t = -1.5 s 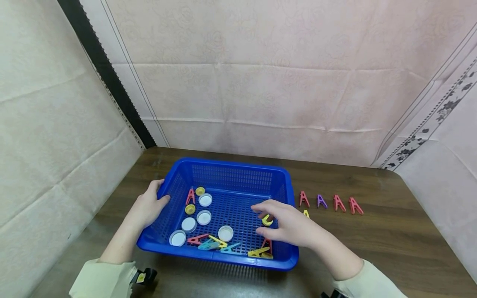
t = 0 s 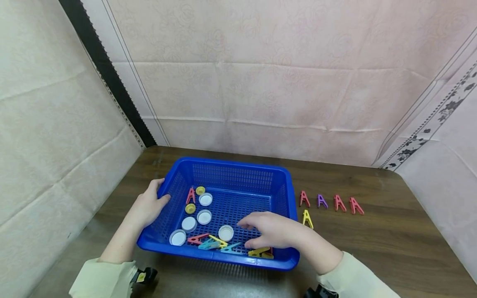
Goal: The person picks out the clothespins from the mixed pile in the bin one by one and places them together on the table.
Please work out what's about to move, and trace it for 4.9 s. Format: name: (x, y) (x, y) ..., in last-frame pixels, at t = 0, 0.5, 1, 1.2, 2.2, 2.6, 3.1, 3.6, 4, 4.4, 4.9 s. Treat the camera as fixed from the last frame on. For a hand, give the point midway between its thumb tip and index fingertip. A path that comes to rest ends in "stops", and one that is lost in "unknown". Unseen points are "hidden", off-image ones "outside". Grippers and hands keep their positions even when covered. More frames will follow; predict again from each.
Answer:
light blue clothespin: (231, 248) (231, 248) (231, 248) (231, 247) (233, 250) (233, 244) (237, 234) (244, 229) (253, 221) (265, 210) (283, 198)
right hand: (239, 236) (235, 241) (232, 245) (232, 246) (236, 251) (234, 242) (238, 233) (246, 228) (255, 222) (268, 211) (285, 202)

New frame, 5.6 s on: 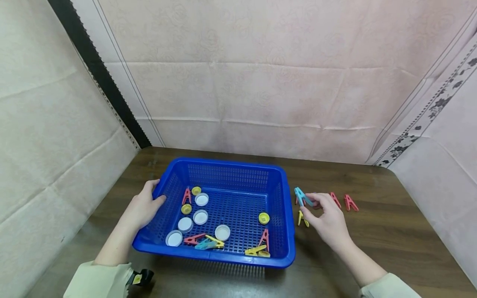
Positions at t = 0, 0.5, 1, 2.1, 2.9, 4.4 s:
light blue clothespin: (302, 197) (311, 203) (318, 208) (321, 216) (321, 217) hidden
right hand: (302, 203) (309, 208) (317, 213) (320, 219) (320, 218) (281, 195)

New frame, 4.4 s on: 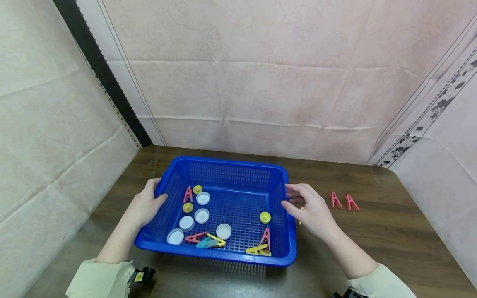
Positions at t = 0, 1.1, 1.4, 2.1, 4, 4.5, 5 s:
red clothespin: (265, 238) (265, 238) (265, 238) (265, 238) (259, 243) (252, 242) (245, 241)
right hand: (282, 195) (249, 208) (243, 213) (236, 222) (232, 229) (231, 237) (237, 239)

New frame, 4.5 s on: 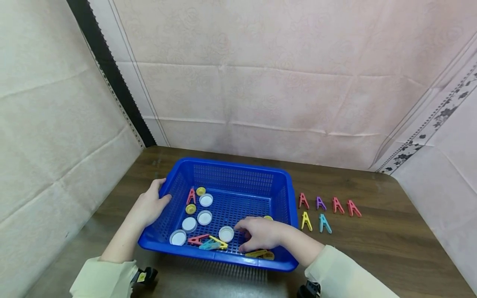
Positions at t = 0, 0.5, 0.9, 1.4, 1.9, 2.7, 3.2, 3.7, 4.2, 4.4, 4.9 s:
red clothespin: (255, 245) (248, 244) (244, 245) (235, 239) (239, 237) (238, 242) (235, 242) (236, 231) (258, 210) (267, 207) (286, 205)
right hand: (234, 240) (240, 242) (238, 247) (230, 235) (233, 237) (239, 246) (235, 246) (237, 233) (259, 213) (269, 210) (287, 209)

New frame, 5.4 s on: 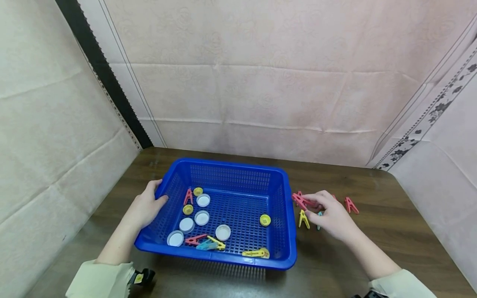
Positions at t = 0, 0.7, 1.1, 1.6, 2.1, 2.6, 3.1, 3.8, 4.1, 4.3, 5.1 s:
red clothespin: (301, 201) (336, 205) (343, 212) (342, 218) (342, 221) stops
right hand: (302, 206) (334, 209) (340, 215) (340, 222) (339, 225) (341, 223) (333, 203) (298, 197) (286, 198) (277, 200) (247, 217)

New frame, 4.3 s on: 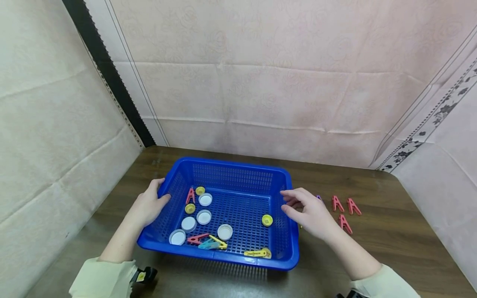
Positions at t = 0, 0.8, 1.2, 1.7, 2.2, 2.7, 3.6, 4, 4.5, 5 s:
yellow clothespin: (256, 252) (256, 252) (256, 252) (256, 252) (255, 252) (254, 250) (241, 238) (239, 237) (238, 233) (238, 231)
right hand: (280, 201) (250, 217) (239, 227) (237, 238) (236, 238) (237, 236) (234, 231) (236, 239) (236, 235) (235, 227)

